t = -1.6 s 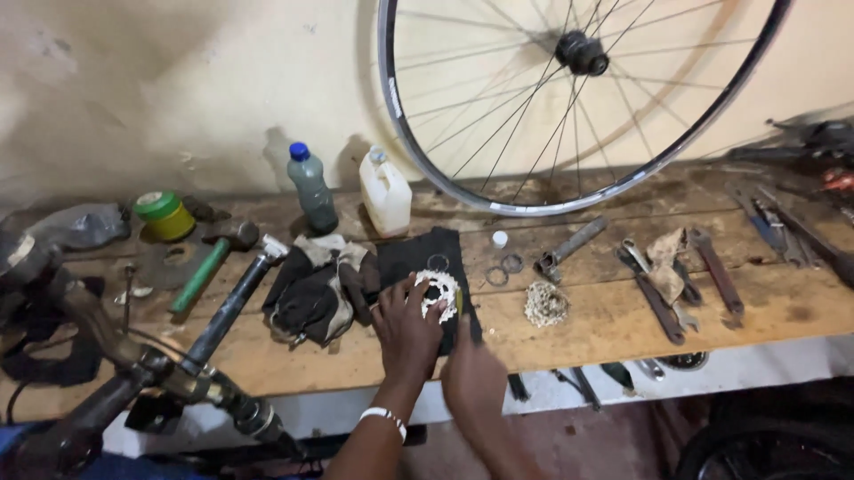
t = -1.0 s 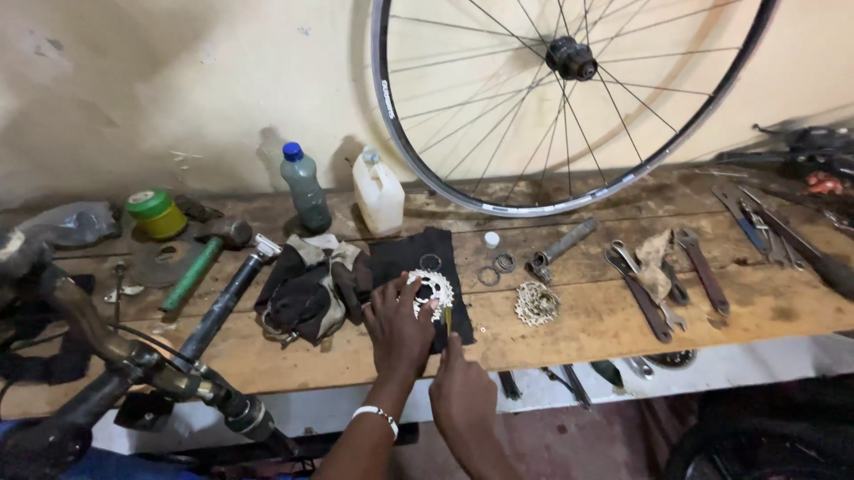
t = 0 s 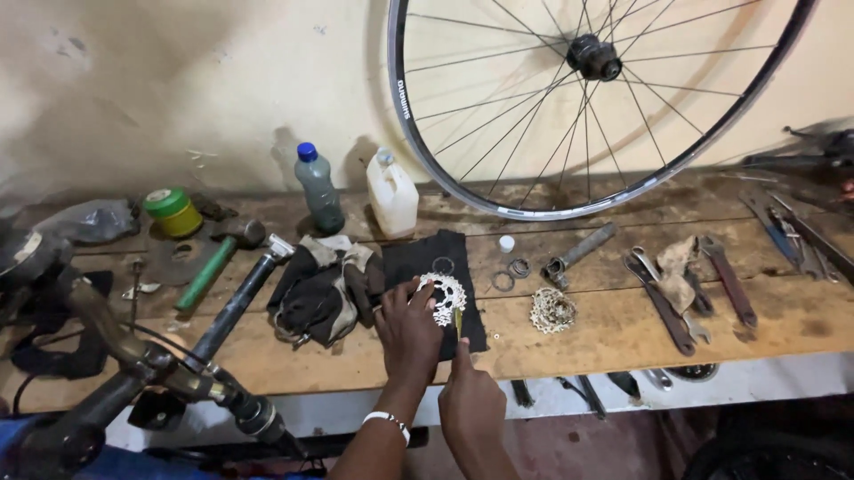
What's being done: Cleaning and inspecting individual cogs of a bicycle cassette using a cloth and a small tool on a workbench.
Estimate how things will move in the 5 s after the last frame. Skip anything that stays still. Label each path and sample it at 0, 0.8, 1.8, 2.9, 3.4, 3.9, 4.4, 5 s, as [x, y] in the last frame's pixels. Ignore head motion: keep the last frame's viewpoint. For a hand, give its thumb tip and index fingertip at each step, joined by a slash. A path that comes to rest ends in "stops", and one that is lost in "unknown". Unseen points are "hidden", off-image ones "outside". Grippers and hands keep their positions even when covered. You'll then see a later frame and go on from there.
large silver cassette sprocket cluster: [440, 299] [437, 301] [437, 314] stops
yellow-handled brush: [459, 324] [467, 324] [475, 327] [457, 306] [460, 325] [463, 329] [462, 321] [460, 308]
left hand: [429, 303]/[432, 284] [431, 327]/[437, 307] [450, 335]/[436, 302] [448, 320]/[438, 303] [428, 333]/[437, 306] [445, 340]/[435, 304] stops
right hand: [457, 374]/[463, 342] [467, 360]/[473, 341] [479, 354]/[479, 358] [464, 340]/[455, 317] [468, 357]/[466, 331] [472, 368]/[466, 335] [476, 363]/[463, 328] [469, 335]/[459, 316]

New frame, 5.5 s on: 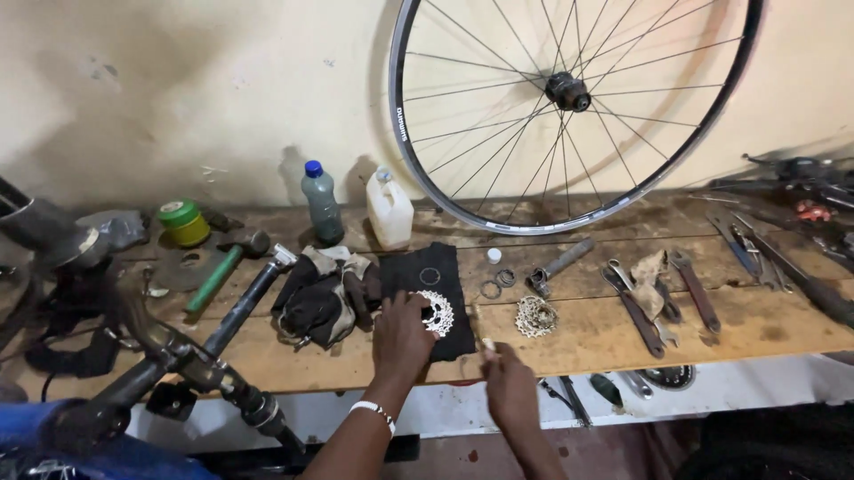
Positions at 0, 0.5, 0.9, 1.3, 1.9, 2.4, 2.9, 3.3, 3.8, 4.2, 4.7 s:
yellow-handled brush: [482, 331] [554, 305] [558, 308] [579, 299] [580, 291] [600, 274] [597, 265] [491, 286] [463, 311] [429, 306] [424, 311]
single small silver cog: hidden hidden hidden hidden hidden hidden [538, 282] [434, 303] [418, 307] stops
left hand: [432, 337]/[427, 306] [462, 334]/[468, 293] [528, 328]/[515, 297] [523, 332]/[519, 298] [533, 319]/[519, 295] [542, 315]/[527, 292] [535, 287]/[532, 276] [423, 304]/[422, 294] [411, 314]/[407, 297] [421, 319]/[414, 294] [418, 316]/[410, 294]
right hand: [495, 355]/[487, 351] [540, 316]/[559, 315] [537, 319]/[544, 311] [559, 310]/[549, 315] [543, 313]/[552, 305] [562, 298]/[571, 288] [555, 278]/[563, 276] [483, 304]/[483, 312] [461, 325]/[466, 325] [439, 328]/[435, 317] [436, 334]/[430, 334]

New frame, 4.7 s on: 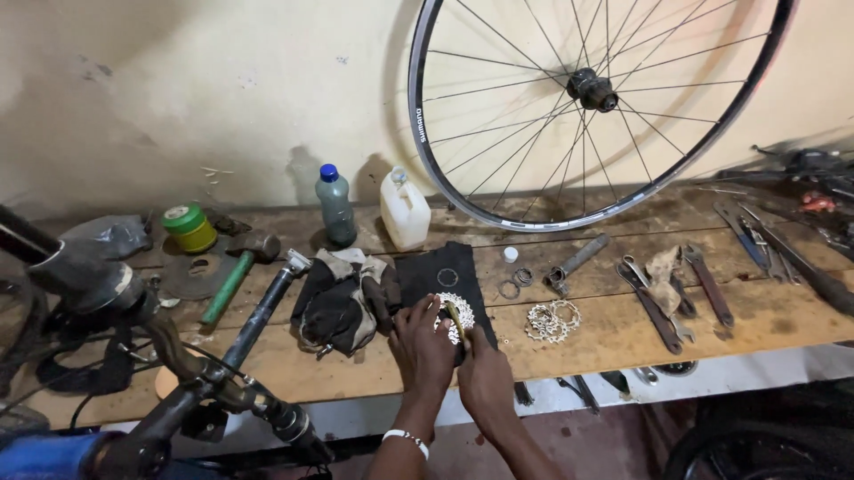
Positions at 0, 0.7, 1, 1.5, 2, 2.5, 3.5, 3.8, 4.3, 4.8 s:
yellow-handled brush: [456, 320] [460, 317] [464, 318] [460, 312] [463, 317] [466, 321] [465, 308] [472, 311] [476, 312] [471, 323]
right hand: [470, 343]/[462, 343] [477, 341]/[473, 346] [477, 356]/[473, 328] [466, 348]/[460, 329] [472, 354]/[461, 328] [481, 355]/[468, 336] [481, 345]/[467, 323] [480, 351]/[472, 322] [490, 355]/[478, 320] [487, 359]/[478, 329]

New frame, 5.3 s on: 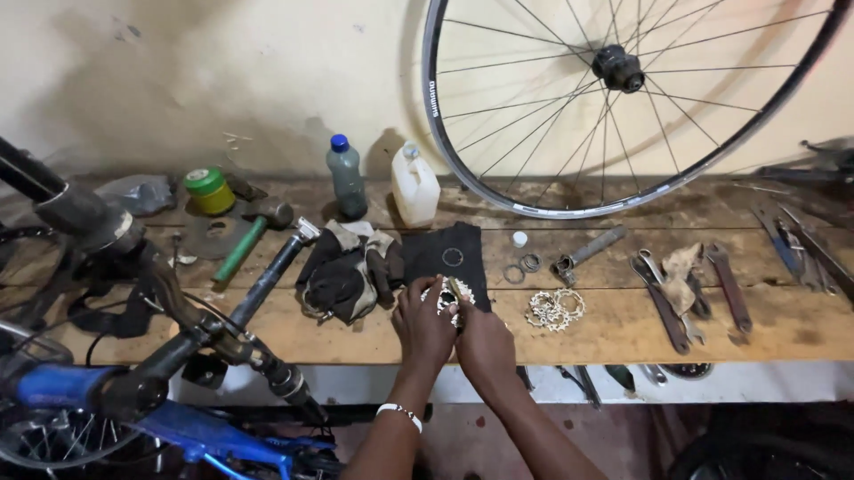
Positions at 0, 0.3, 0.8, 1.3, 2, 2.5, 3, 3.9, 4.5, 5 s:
yellow-handled brush: [455, 292] [460, 296] [453, 285] [465, 299] [475, 300] stops
small white screw cap: [519, 239] [519, 239] [519, 239] [519, 239] [519, 239] [481, 205] [438, 167] [421, 153] [411, 145] [411, 145]
left hand: [456, 309]/[441, 281] [452, 308]/[445, 277] [451, 308]/[444, 279] [449, 309]/[442, 276] [460, 301]/[432, 276] [425, 184]/[405, 175] [425, 183]/[416, 185] [422, 196]/[415, 199] [427, 190]/[415, 193] [417, 178]/[420, 181]
right hand: [462, 323]/[455, 308] [473, 332]/[459, 314] [464, 323]/[456, 299] [479, 335]/[463, 315] [498, 283]/[496, 277] [517, 252]/[520, 230] [439, 171]/[437, 154] [389, 135]/[422, 165] [444, 198]/[461, 212] [506, 288]/[510, 298]

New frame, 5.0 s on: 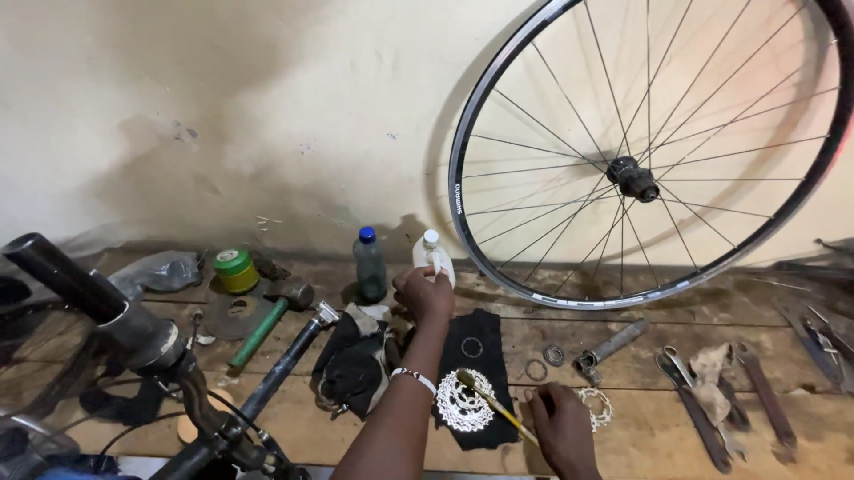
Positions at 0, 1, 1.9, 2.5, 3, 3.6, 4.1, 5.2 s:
yellow-handled brush: [498, 408] [489, 410] [473, 400] [474, 410] [476, 387] [491, 420] [496, 410] [497, 408]
left hand: [440, 273]/[442, 276] [477, 411]/[460, 379] [468, 411]/[458, 377] [465, 410]/[459, 378] [469, 407]/[461, 380] [471, 408]/[462, 381] [472, 413]/[463, 383] [474, 418]/[457, 393]
right hand: [530, 393]/[534, 402] [506, 442]/[497, 413] [481, 433]/[474, 428] [489, 450]/[467, 424] [481, 422]/[474, 418] [497, 454]/[487, 432] [504, 460]/[484, 425] [511, 438]/[497, 417]

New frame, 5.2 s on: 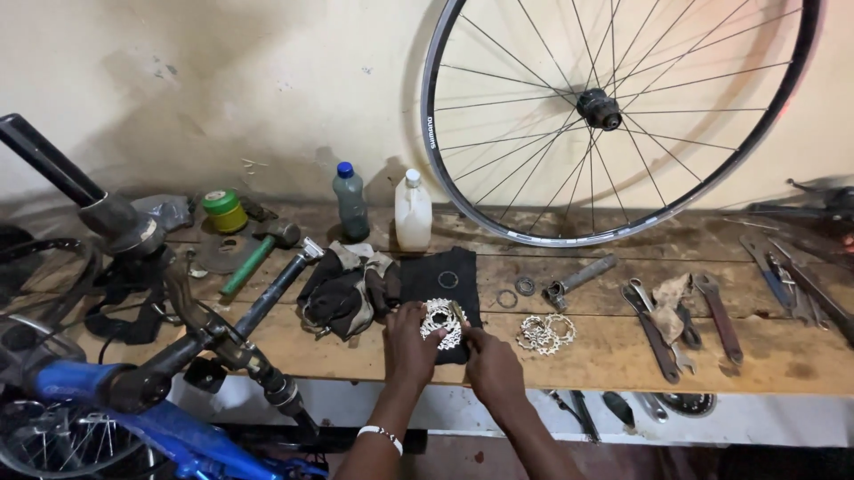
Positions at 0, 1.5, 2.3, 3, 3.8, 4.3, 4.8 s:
left hand: [442, 330]/[428, 311] [457, 331]/[449, 312] [448, 332]/[439, 307] stops
right hand: [472, 344]/[462, 329] [471, 351]/[465, 335] [455, 346]/[446, 343] [454, 347]/[445, 323] [459, 348]/[448, 327] [458, 350]/[446, 331] [459, 341]/[445, 321]

